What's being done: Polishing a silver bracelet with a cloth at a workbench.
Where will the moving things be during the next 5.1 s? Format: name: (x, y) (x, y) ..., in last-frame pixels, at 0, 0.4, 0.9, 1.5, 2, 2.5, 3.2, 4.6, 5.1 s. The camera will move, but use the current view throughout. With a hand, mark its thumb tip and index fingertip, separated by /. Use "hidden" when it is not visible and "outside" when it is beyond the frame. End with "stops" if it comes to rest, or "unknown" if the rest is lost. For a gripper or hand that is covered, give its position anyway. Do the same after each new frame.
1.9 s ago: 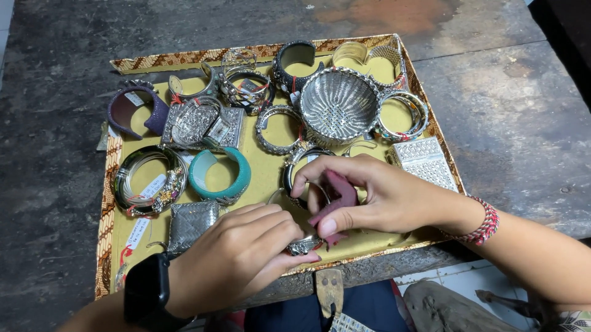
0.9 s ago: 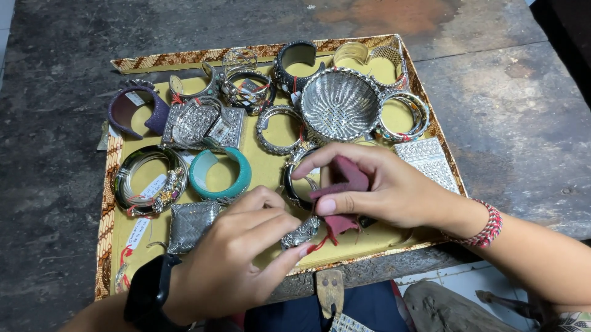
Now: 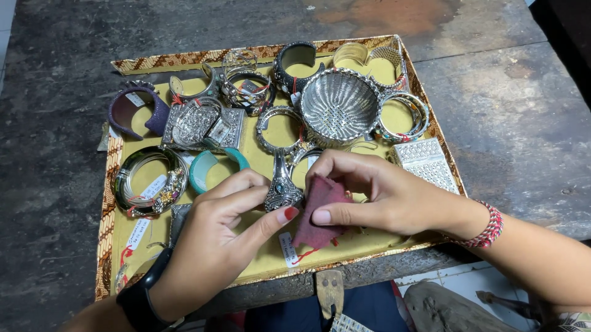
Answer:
ornate silver bracelet with green stones: (282, 186) (290, 191) (291, 191) (294, 200) (301, 211) (300, 209) (297, 203) (286, 189) (293, 204)
maroon polishing cloth: (322, 211) (324, 200) (325, 202) (327, 202) (331, 210) (332, 213) (332, 207) (319, 197) (319, 214)
left hand: (292, 209)/(264, 223) (295, 219)/(279, 221) (290, 218)/(286, 220) (302, 235)/(281, 240) (308, 241)/(287, 242) (300, 237)/(287, 241) (299, 232)/(284, 232) (290, 218)/(278, 223) (297, 236)/(297, 240)
right hand: (318, 218)/(318, 200) (315, 200)/(323, 208) (314, 212)/(306, 203) (319, 209)/(313, 213) (318, 205)/(336, 229) (326, 231)/(317, 214) (323, 216)/(315, 214) (323, 185)/(302, 188) (317, 212)/(296, 189)

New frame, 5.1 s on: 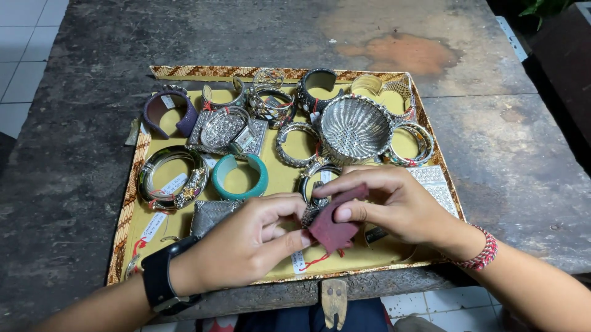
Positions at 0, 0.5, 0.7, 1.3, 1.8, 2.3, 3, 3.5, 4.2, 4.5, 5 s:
ornate silver bracelet with green stones: (313, 208) (316, 209) (315, 208) (315, 216) (314, 215) (319, 229) (318, 230) (320, 222) (322, 217) (328, 221) (327, 219)
maroon polishing cloth: (336, 219) (336, 224) (339, 217) (336, 228) (334, 226) (338, 226) (339, 222) (337, 224) (342, 214) (346, 208) (349, 210)
left hand: (314, 238)/(313, 242) (313, 232)/(311, 236) (313, 231)/(306, 236) (318, 239)/(300, 247) (316, 240)/(297, 246) (321, 252)/(307, 243) (314, 253)/(318, 246) (308, 245)/(307, 244) (301, 240)/(305, 244) (312, 236)/(308, 247) (313, 235)/(310, 239)
right hand: (335, 216)/(316, 195) (337, 222)/(313, 188) (339, 213)/(320, 191) (335, 221)/(312, 195) (334, 220)/(313, 192) (332, 220)/(313, 193) (330, 216)/(315, 179) (330, 219)/(319, 182) (335, 200)/(330, 190) (334, 189)/(341, 203) (335, 193)/(349, 200)

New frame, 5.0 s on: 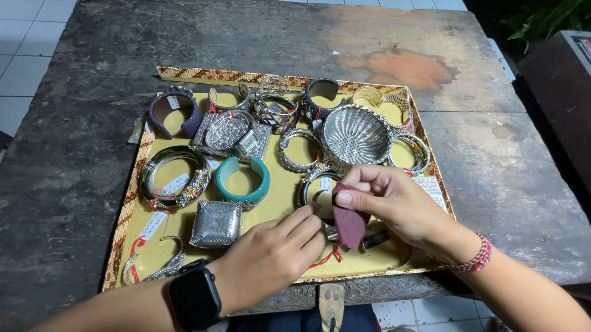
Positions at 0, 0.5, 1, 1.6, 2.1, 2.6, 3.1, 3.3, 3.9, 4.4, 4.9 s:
ornate silver bracelet with green stones: (329, 223) (324, 215) (325, 212) (323, 212) (324, 214) (326, 218) (328, 222) (323, 214) (327, 218) (327, 217) (330, 226)
maroon polishing cloth: (350, 216) (342, 222) (344, 219) (343, 221) (344, 221) (348, 210) (352, 212) (344, 227) (351, 222) (346, 228) (351, 221)
right hand: (337, 198)/(351, 205) (334, 215)/(326, 194) (339, 212)/(324, 190) (338, 216)/(323, 189) (340, 212)/(323, 192) (339, 196)/(338, 194) (344, 197)/(343, 199) (340, 227)/(321, 187) (342, 207)/(330, 192) (345, 219)/(326, 192) (346, 215)/(328, 199)

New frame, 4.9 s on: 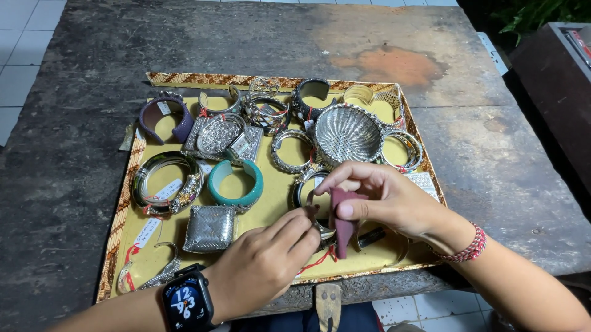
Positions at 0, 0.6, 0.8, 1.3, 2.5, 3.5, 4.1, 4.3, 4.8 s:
ornate silver bracelet with green stones: (324, 224) (330, 230) (329, 235) (330, 241) (327, 237) (307, 207) (311, 221) (307, 214) (306, 220)
maroon polishing cloth: (344, 219) (349, 209) (347, 222) (351, 225) (357, 232) (339, 215) (335, 221) (335, 215) (333, 221)
left hand: (305, 242)/(313, 237) (298, 251)/(318, 242) (314, 252)/(320, 240) (320, 260)/(328, 241) (313, 242)/(326, 250) (300, 208)/(309, 218) (304, 217)/(315, 224) (298, 208)/(302, 222) (300, 212)/(305, 225)
right hand: (339, 213)/(321, 198) (338, 193)/(331, 197) (345, 217)/(327, 195) (354, 223)/(342, 201) (356, 219)/(334, 228) (340, 207)/(325, 205) (333, 219)/(332, 209) (338, 208)/(321, 200) (330, 218)/(328, 212)

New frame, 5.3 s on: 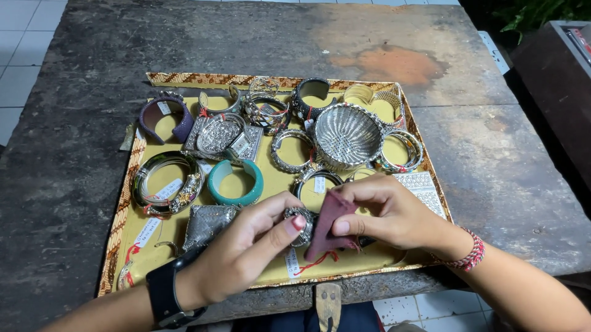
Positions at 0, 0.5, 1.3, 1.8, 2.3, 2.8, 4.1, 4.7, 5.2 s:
ornate silver bracelet with green stones: (299, 227) (309, 243) (322, 263) (306, 241) (313, 239) (303, 234) (300, 226) (305, 231) (305, 233)
maroon polishing cloth: (330, 226) (345, 248) (362, 254) (333, 244) (349, 219) (328, 227) (325, 222) (328, 233) (329, 233)
left hand: (303, 220)/(318, 231) (295, 230)/(313, 241) (307, 265)/(318, 259) (315, 251)/(318, 242) (305, 240)/(310, 242) (312, 249)/(312, 236) (301, 245)/(305, 241) (309, 249)/(315, 242) (309, 251)/(309, 245)
right hand: (337, 224)/(346, 228) (349, 247)/(353, 254) (369, 251)/(368, 259) (337, 256)/(358, 243) (355, 220)/(346, 233) (339, 228)/(333, 225) (332, 223)/(329, 209) (332, 237)/(331, 214) (336, 238)/(327, 215)

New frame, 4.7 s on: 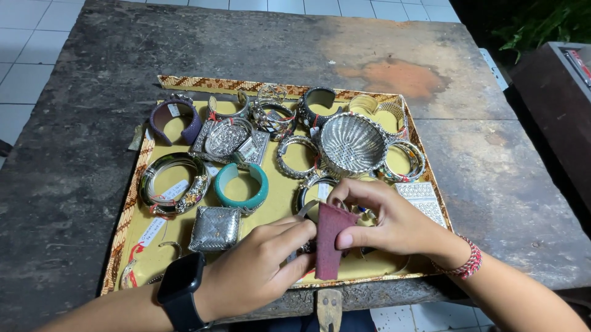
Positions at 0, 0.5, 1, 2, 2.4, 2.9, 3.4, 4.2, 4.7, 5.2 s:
ornate silver bracelet with green stones: (309, 235) (309, 237) (308, 236) (309, 238) (321, 246) (308, 242) (311, 246) (309, 238) (315, 231) (311, 223)
maroon polishing cloth: (331, 238) (333, 238) (336, 229) (341, 227) (344, 217) (341, 230) (339, 226) (341, 225) (344, 205) (338, 203)
left hand: (313, 253)/(319, 247) (313, 256)/(313, 249) (323, 266)/(314, 247) (324, 264)/(316, 246) (329, 273)/(323, 249) (324, 267)/(308, 253) (321, 262)/(302, 260) (322, 252)/(317, 249) (319, 240)/(323, 248) (311, 222)/(317, 240)
right hand: (337, 242)/(335, 219) (340, 243)/(331, 220) (349, 230)/(336, 220) (346, 232)/(334, 217) (351, 209)/(354, 226) (337, 235)/(336, 221) (337, 233)/(326, 216) (344, 236)/(334, 218) (350, 210)/(340, 226) (344, 203)/(358, 224)

